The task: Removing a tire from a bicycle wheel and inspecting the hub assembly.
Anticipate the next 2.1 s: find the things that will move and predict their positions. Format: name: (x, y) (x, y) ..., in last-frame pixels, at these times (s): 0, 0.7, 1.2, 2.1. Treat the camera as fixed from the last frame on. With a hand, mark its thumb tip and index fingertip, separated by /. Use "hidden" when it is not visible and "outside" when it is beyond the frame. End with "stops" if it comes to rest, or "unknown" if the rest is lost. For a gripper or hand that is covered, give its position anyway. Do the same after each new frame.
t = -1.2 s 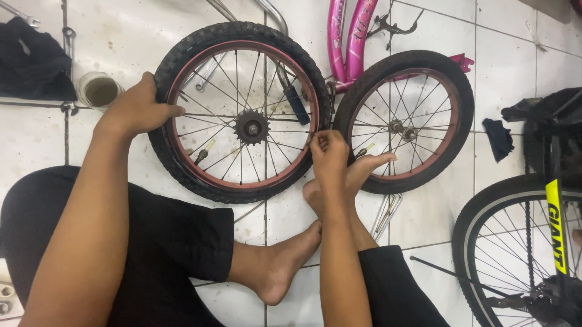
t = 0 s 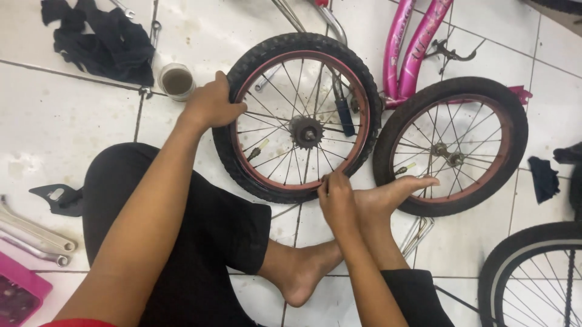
left hand: (245, 107)/(224, 88) (234, 75)/(222, 86) (231, 63)/(220, 88) (220, 52)/(221, 87)
right hand: (327, 183)/(325, 182) (234, 130)/(234, 127) (239, 95)/(236, 91) (257, 74)/(253, 73)

